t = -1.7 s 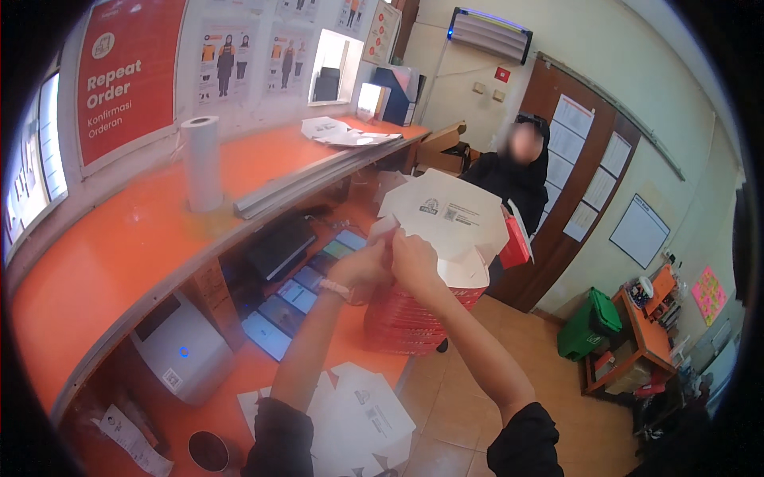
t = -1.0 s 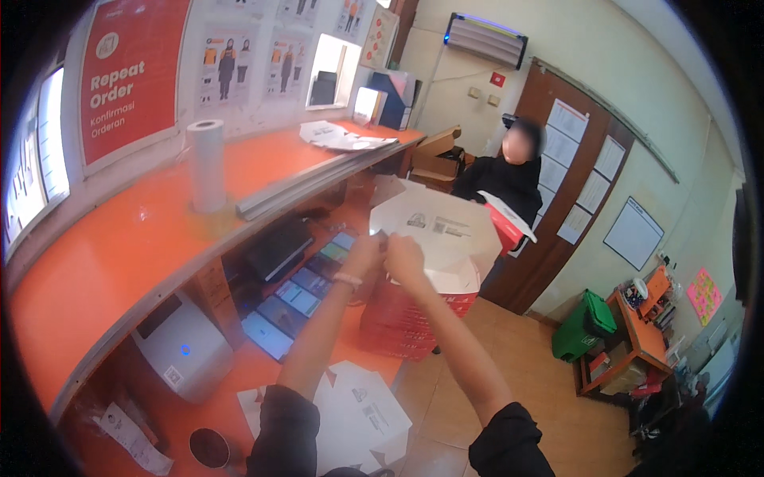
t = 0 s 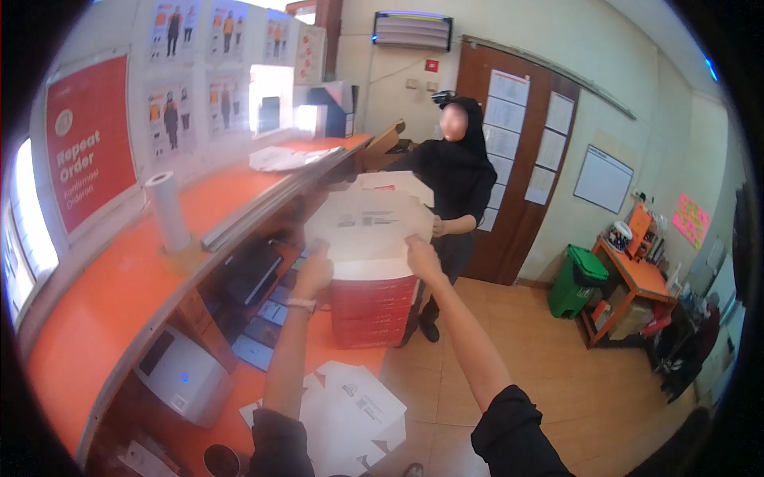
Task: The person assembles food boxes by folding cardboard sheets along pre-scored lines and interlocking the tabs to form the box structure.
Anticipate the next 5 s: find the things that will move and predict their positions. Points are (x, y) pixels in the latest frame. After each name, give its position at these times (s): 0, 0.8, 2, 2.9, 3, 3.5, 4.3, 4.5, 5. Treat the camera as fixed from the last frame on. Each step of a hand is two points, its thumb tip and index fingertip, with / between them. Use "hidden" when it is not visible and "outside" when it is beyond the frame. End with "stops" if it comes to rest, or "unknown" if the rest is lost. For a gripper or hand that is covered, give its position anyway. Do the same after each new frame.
red and white cardboard food box: (369, 241) (329, 242) stops
red and white cardboard food box: (337, 420) (321, 415) (325, 414) (330, 431) (329, 432) (354, 431) (326, 440) (339, 438) (347, 430)
left hand: (324, 261)/(323, 245) (332, 471)/(336, 442) (321, 448)/(322, 440) (317, 460)/(322, 460) (316, 458)/(320, 452) (338, 470)/(331, 471) (331, 467)/(327, 465) (339, 451)/(337, 446) (347, 435)/(347, 419)
right hand: (409, 248)/(405, 244) (402, 436)/(400, 431) outside/(334, 464) (341, 470)/(332, 458) (337, 473)/(329, 461) (395, 439)/(395, 440) (376, 438)/(367, 425) (406, 443)/(398, 436) (368, 436)/(365, 428)

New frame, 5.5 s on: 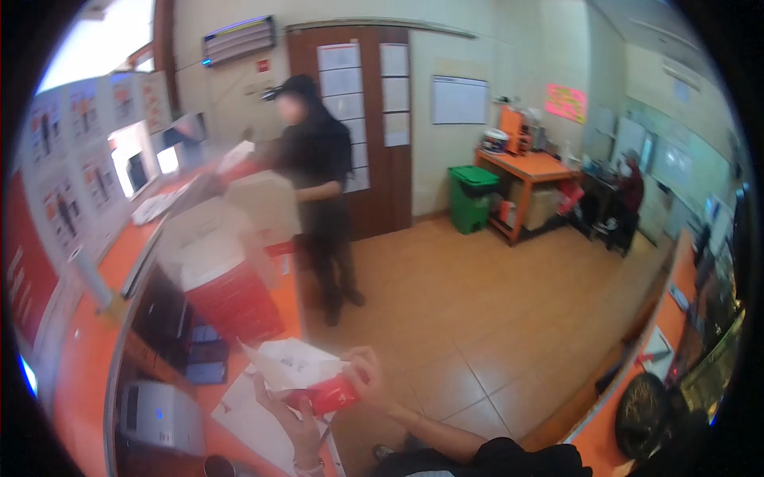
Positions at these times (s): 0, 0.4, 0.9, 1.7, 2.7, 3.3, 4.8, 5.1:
red and white cardboard food box: (304, 373) (347, 328) (324, 311) (212, 240) (206, 236) (214, 242) stops
left hand: (301, 398)/(293, 386) (341, 389)/(329, 375) (281, 352)/(267, 333) (199, 284)/(186, 276) (207, 285)/(191, 273) (209, 283)/(192, 260) (219, 278)/(198, 264) (218, 282)/(198, 264)
right hand: (345, 368)/(350, 371) (356, 390)/(363, 387) (354, 291)/(345, 279) (247, 236)/(243, 227) (197, 275)/(190, 261) (203, 277)/(193, 263) (253, 223)/(245, 222) (247, 227)/(245, 228)

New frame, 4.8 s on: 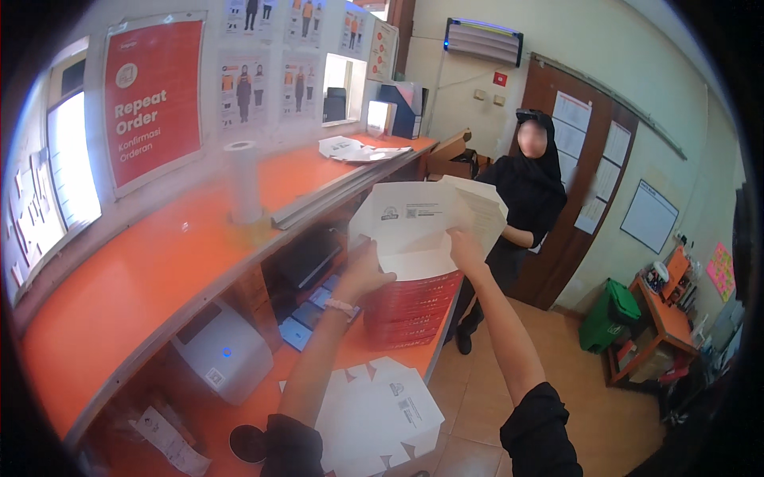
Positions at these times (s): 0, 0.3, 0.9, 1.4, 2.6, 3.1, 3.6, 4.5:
red and white cardboard food box: (368, 415) (368, 415) (362, 420) (365, 422) outside (468, 432) (453, 439) outside
left hand: (394, 275)/(377, 243) (390, 279)/(378, 243) (373, 467)/(378, 429) (355, 443)/(348, 442) outside outside outside outside
right hand: (458, 242)/(449, 235) (450, 243)/(446, 240) (474, 359)/(468, 357) outside (479, 469)/(471, 457) (511, 458)/(531, 441) (513, 460)/(524, 442) outside/(440, 458)

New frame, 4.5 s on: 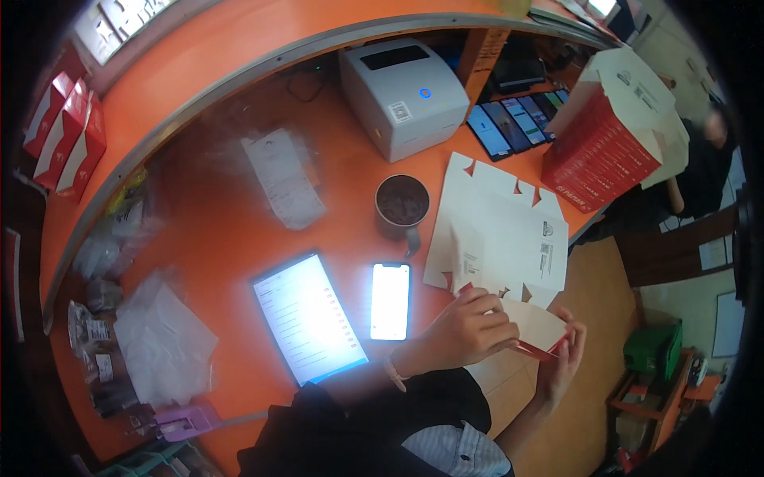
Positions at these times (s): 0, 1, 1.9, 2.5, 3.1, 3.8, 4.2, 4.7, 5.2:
red and white cardboard food box: (513, 304) (603, 306) (698, 225) (702, 215) (642, 100) (652, 99) (640, 97) (645, 112) (648, 112)
left hand: (513, 341)/(514, 333) (537, 329)/(543, 309) (627, 254)/(632, 239) (654, 211)/(666, 174) (598, 109)/(590, 81) (607, 113)/(596, 90) (611, 104)/(596, 90) (610, 127)/(606, 108) (612, 114)/(609, 96)
right hand: (571, 345)/(569, 317) (592, 356)/(585, 367) (647, 275)/(638, 284) (687, 219)/(695, 205) (649, 144)/(651, 135) (611, 97)/(615, 92) (640, 106)/(642, 110) (658, 154)/(652, 141) (656, 148)/(652, 149)

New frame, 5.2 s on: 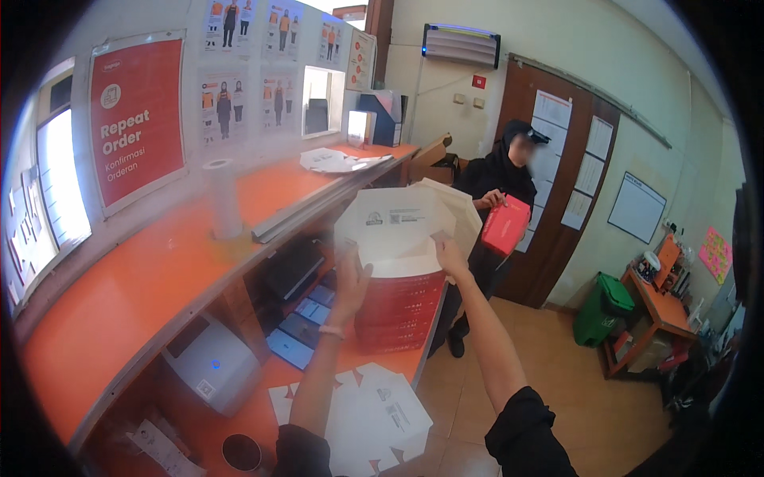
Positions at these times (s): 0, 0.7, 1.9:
red and white cardboard food box: (396, 238) (381, 253) (381, 253)
left hand: (369, 269)/(361, 252) outside outside
right hand: (439, 243)/(437, 246) outside outside

